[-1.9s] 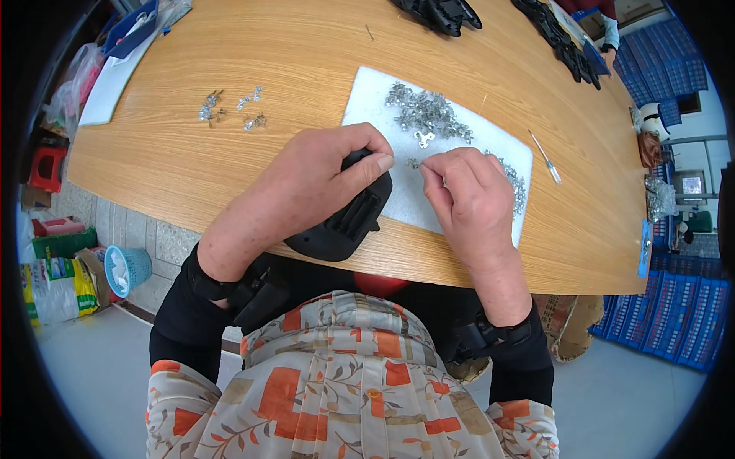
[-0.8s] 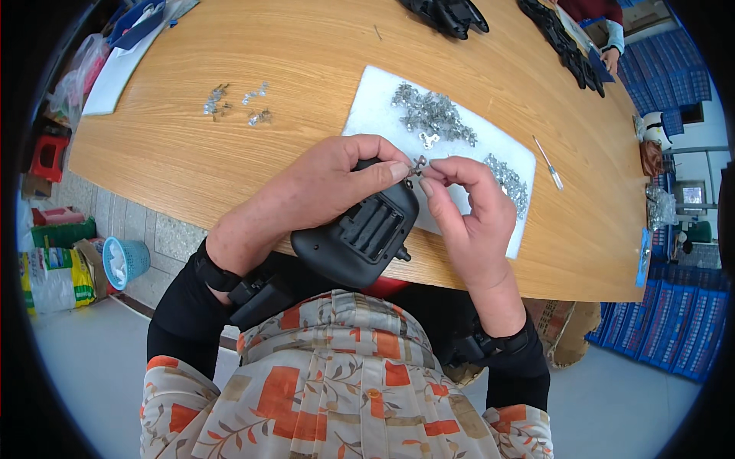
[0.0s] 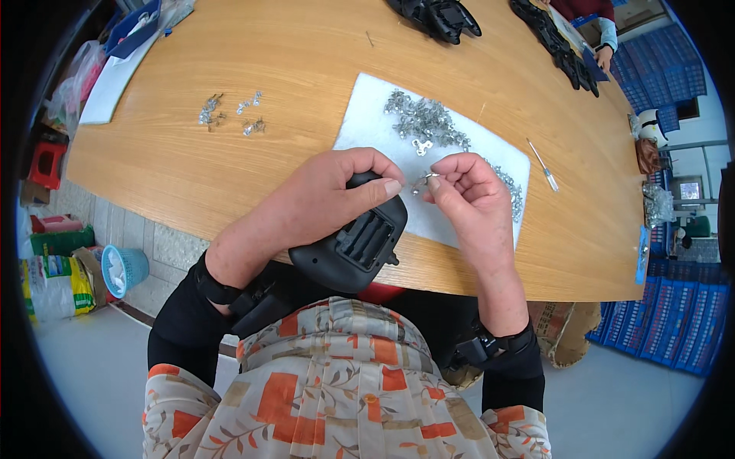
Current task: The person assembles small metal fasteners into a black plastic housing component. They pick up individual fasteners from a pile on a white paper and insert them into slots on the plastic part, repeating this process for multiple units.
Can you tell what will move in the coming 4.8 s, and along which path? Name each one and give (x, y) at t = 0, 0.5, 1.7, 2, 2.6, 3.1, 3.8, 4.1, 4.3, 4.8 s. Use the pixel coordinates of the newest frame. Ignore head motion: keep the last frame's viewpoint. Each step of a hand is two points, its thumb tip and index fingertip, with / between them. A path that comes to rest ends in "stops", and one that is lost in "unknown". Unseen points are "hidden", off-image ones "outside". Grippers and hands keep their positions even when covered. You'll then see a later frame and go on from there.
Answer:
black plastic controller housing: (351, 234) (350, 240) (351, 234) (351, 230) (347, 228) (366, 224) (375, 232) (378, 233) (372, 230) (322, 212)
small metal spring contact: (423, 184) (394, 155) stops
shiny metal contact plate: (421, 147) (422, 145) (405, 192) (383, 211) hidden hidden hidden hidden hidden hidden
left hand: (394, 190)/(395, 188) (389, 198)/(392, 195) (379, 177)/(386, 178) (369, 171)/(380, 172) (361, 199)/(379, 171) (372, 212)/(386, 152) (368, 219)/(379, 173) (372, 215)/(384, 161) (364, 206)/(378, 162) (310, 161)/(361, 178)
right hand: (431, 183)/(431, 170) (431, 152)/(431, 139) (420, 202)/(419, 201) (393, 213)/(399, 211) (392, 226)/(388, 212) (406, 209)/(404, 197) (404, 211)/(408, 197) (404, 211)/(405, 198) (412, 200)/(404, 185) (359, 193)/(361, 183)

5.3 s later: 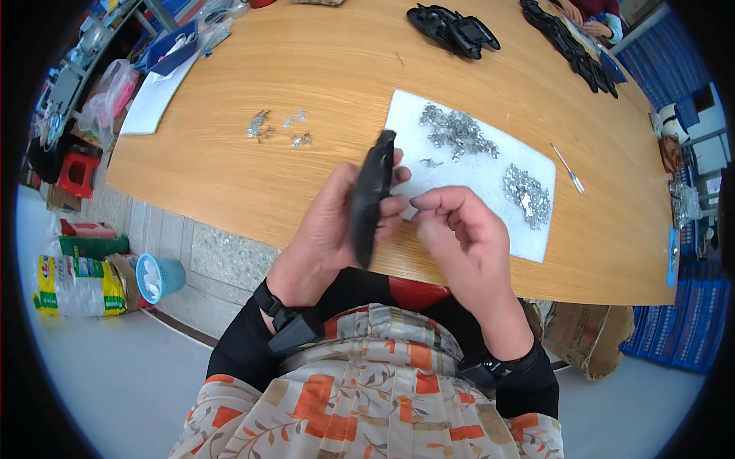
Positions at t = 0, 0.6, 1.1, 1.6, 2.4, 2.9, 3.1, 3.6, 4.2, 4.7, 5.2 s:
black plastic controller housing: (370, 197) (376, 223) (346, 203) (347, 199) (344, 206) (337, 224) (343, 220) (348, 222) (361, 214) stops
small metal contact tab: hidden hidden hidden hidden (332, 124) (342, 153) (347, 166) (353, 174) (384, 192) hidden hidden
left hand: (360, 155)/(400, 156) (380, 211)/(391, 179) (341, 177)/(349, 156) (334, 172)/(347, 151) (332, 158)/(350, 158) (331, 163)/(347, 178) (337, 170)/(348, 178) (343, 177)/(351, 180) (343, 176)/(358, 168) (342, 178)/(358, 168) (336, 179)/(353, 152)
right hand: (416, 223)/(419, 199) (417, 223)/(403, 215) (320, 107)/(320, 97) (337, 105)/(335, 99) (343, 126)/(346, 121) (362, 175)/(350, 162) (358, 173)/(362, 162) (361, 172)/(363, 175) (395, 193)/(396, 187) (383, 197)/(392, 190) (407, 173)/(401, 179)

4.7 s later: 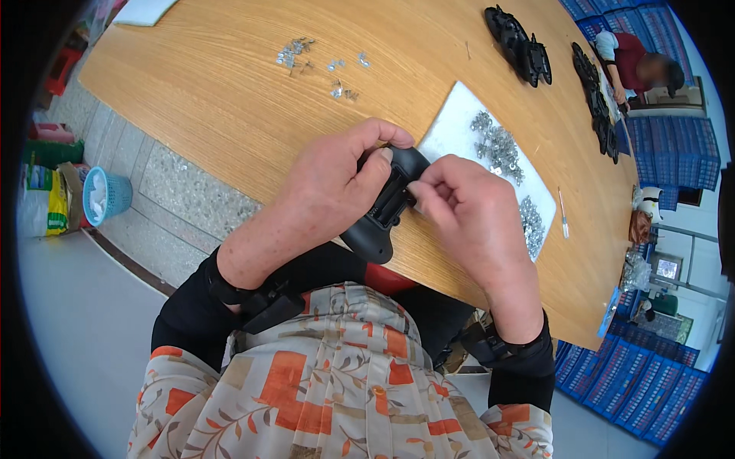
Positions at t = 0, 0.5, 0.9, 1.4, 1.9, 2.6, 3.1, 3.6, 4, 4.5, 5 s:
black plastic controller housing: (385, 202) (393, 205) (420, 219) (414, 215) (404, 199) (398, 188) (456, 208) (396, 194) (394, 195) (397, 203) (398, 203)
small metal contact tab: (363, 60) (363, 60) (363, 60) (363, 60) (363, 60) (363, 60) (363, 60) (363, 60) (363, 58) (412, 140) (431, 166)
left hand: (380, 154)/(397, 148) (384, 158)/(408, 133) (412, 210)/(440, 161) (418, 189)/(445, 175) (421, 179)/(433, 202) (400, 144)/(463, 180) (443, 184)/(444, 146) (393, 164)/(407, 128) (395, 172)/(402, 162) (412, 155)/(417, 163) (397, 153)/(415, 143)
right hand: (421, 192)/(433, 189) (461, 180)/(444, 180) (469, 197)/(459, 196) (490, 194)/(465, 188) (438, 189)/(427, 189) (471, 198)/(459, 192) (479, 237)/(482, 200) (484, 154)/(475, 146) (372, 61)/(375, 55) (424, 147)/(423, 139) (446, 177)/(447, 172)

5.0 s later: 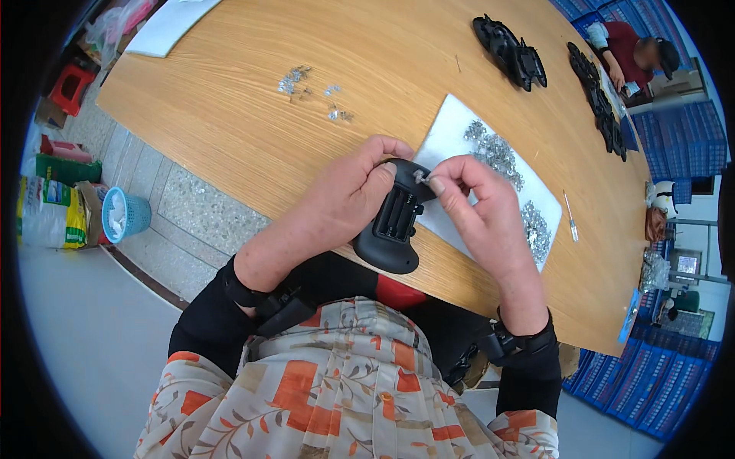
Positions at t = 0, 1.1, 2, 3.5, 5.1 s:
black plastic controller housing: (394, 215) (393, 216) (396, 220) (379, 187) (510, 370)
left hand: (389, 167)/(407, 157) (386, 185)/(407, 159) (382, 198)/(406, 163) (379, 152)/(425, 165) (493, 286)/(495, 265)
right hand: (437, 187)/(439, 181) (432, 194)/(441, 178) (434, 201)/(437, 189) (438, 194)/(437, 176) (517, 383)/(517, 370)

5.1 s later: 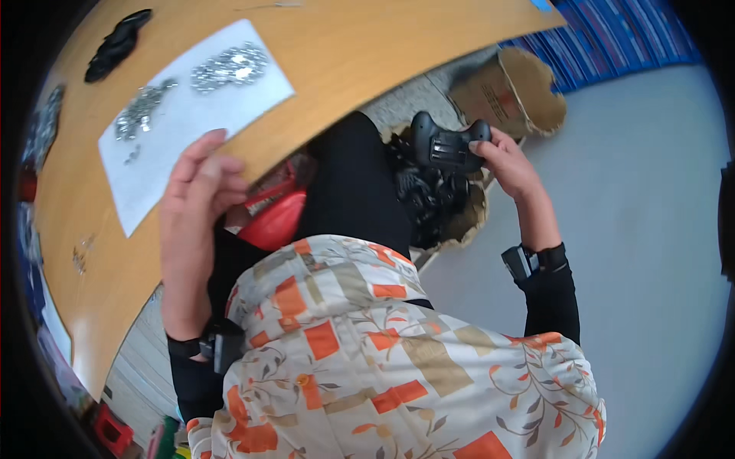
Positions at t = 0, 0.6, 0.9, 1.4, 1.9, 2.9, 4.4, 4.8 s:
black plastic controller housing: hidden hidden (128, 18) (147, 6) (102, 82) (157, 177) (160, 180) (168, 182)
left hand: (219, 155)/(228, 132) (182, 167)/(187, 148) (167, 181)/(171, 166) (139, 191)/(139, 175) (107, 147)/(117, 127) (146, 158)/(133, 137) (163, 164)/(153, 143) (169, 165)/(154, 141)
right hand: (472, 149)/(459, 139) (464, 44)/(458, 37) outside (173, 5)/(170, 1) (144, 92)/(138, 87) (239, 90)/(233, 77) (213, 92)/(217, 88) (204, 101)/(206, 97)

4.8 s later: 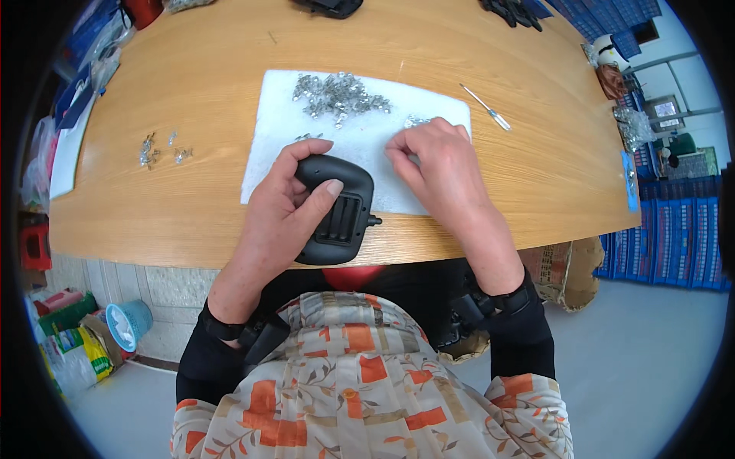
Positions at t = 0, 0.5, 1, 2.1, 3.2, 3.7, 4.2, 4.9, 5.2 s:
shiny metal contact plate: hidden hidden hidden (405, 141) (365, 160) stops
shiny metal contact plate: hidden hidden hidden hidden (409, 152) (421, 149) (370, 183) (376, 191) (374, 192)
right hand: (396, 157)/(400, 155) (396, 171)/(393, 159) (433, 176)/(435, 167) (410, 149)/(410, 141) (420, 155)/(420, 151) (427, 148)/(423, 145) (382, 185)/(380, 178) (388, 197)/(382, 188) (386, 200)/(383, 188)

